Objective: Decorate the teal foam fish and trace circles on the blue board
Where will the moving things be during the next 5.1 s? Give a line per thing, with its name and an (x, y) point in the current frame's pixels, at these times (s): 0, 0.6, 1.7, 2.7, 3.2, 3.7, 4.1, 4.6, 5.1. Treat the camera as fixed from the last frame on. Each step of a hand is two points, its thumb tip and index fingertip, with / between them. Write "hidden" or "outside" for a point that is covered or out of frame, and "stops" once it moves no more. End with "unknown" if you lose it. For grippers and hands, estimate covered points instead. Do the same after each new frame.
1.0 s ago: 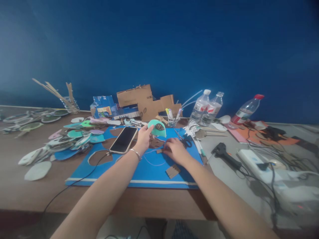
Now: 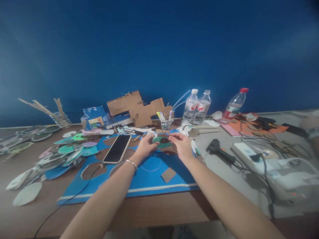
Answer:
teal foam fish: (161, 141) (163, 142) (164, 142) (163, 144) (164, 147) (163, 149) (163, 149) (163, 149) (160, 143)
right hand: (169, 137)/(170, 135) (170, 136)/(170, 135) (171, 136)/(171, 135) (168, 140)/(169, 135) (166, 140)/(168, 137) (165, 141)/(167, 138) (165, 142)/(167, 139) (165, 142)/(167, 139) (167, 142)/(168, 138)

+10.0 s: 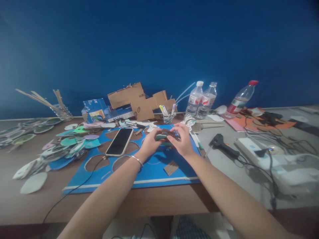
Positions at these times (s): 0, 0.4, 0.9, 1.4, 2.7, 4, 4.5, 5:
teal foam fish: (162, 137) (162, 137) (163, 138) (160, 136) (155, 132) (153, 129) (153, 129) (159, 124)
brown cardboard strip: (164, 132) (164, 132) (165, 130) (161, 126) (151, 123) (147, 120) (149, 119) (150, 117)
left hand: (164, 140)/(164, 131) (164, 140)/(164, 131) (164, 139)/(163, 130) (160, 135)/(158, 128) (154, 129)/(149, 127) (147, 128)/(145, 126) (149, 127)/(147, 127) (154, 129)/(151, 127)
right hand: (169, 136)/(171, 132) (170, 136)/(171, 133) (175, 132)/(175, 134) (182, 127)/(180, 128) (175, 130)/(180, 131) (175, 130)/(175, 133) (173, 131)/(173, 135) (168, 135)/(168, 135)

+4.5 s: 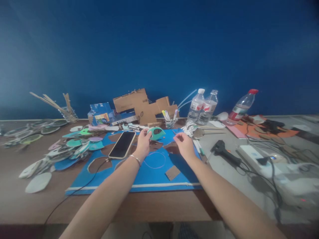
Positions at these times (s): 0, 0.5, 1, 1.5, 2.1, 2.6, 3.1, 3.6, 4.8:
teal foam fish: (156, 133) (162, 129) (168, 136) (166, 145) (166, 138) (164, 136) (159, 135) stops
brown cardboard strip: (152, 123) (154, 121) (158, 136) (162, 155) (168, 149) (169, 146) (157, 147) stops
black hot glue gun: (223, 151) (223, 151) (223, 151) (223, 151) (221, 150) (224, 135) (186, 137) (184, 138) (184, 140)
left hand: (152, 131)/(150, 131) (157, 133)/(154, 132) (154, 130)/(155, 127) (164, 140)/(161, 138) (161, 136)/(157, 136) (161, 138)/(158, 134) (154, 134)/(155, 130) stops
right hand: (175, 136)/(176, 140) (170, 140)/(170, 139) (171, 138)/(172, 136) (171, 140)/(172, 137) (229, 158)/(229, 156) (221, 143)/(220, 141) (184, 140)/(180, 140) (183, 141)/(179, 146) (182, 144)/(181, 149)

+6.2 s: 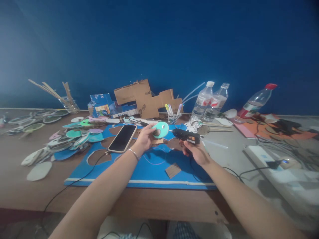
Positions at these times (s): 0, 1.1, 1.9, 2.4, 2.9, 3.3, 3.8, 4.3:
teal foam fish: (160, 130) (150, 122) (154, 123) (155, 124) (160, 130) (163, 133) stops
black hot glue gun: (187, 137) hidden (236, 148) stops
brown cardboard strip: hidden hidden hidden (172, 150) (171, 142) stops
left hand: (157, 128)/(157, 125) (147, 124)/(143, 121) (150, 125)/(147, 122) (150, 125)/(148, 122) (156, 128)/(155, 123) (160, 130)/(159, 124) stops

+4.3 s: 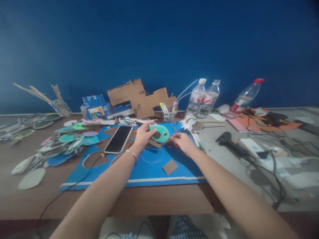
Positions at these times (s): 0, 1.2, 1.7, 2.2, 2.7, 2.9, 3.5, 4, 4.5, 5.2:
teal foam fish: (160, 133) (159, 133) (160, 133) (158, 129) (158, 127) (160, 128) (162, 129) (166, 125) (165, 126) (164, 128)
brown cardboard strip: (155, 144) (156, 143) (156, 143) (158, 140) (159, 139) (160, 140) (163, 141) (166, 136) hidden hidden
left hand: (157, 130)/(155, 124) (156, 130)/(154, 124) (156, 130)/(154, 125) (154, 128)/(150, 126) (154, 127)/(149, 126) (156, 128)/(151, 127) (158, 130)/(152, 129) (162, 132)/(160, 133) (167, 135)/(164, 140) (167, 136)/(165, 141)
right hand: (169, 137)/(170, 140) (171, 136)/(171, 138) (171, 135)/(171, 139) (176, 132)/(174, 134) (170, 135)/(169, 136) (167, 138)/(168, 136) (168, 138)/(169, 141) (171, 134)/(173, 138) (170, 135)/(171, 138) (169, 135)/(171, 139)

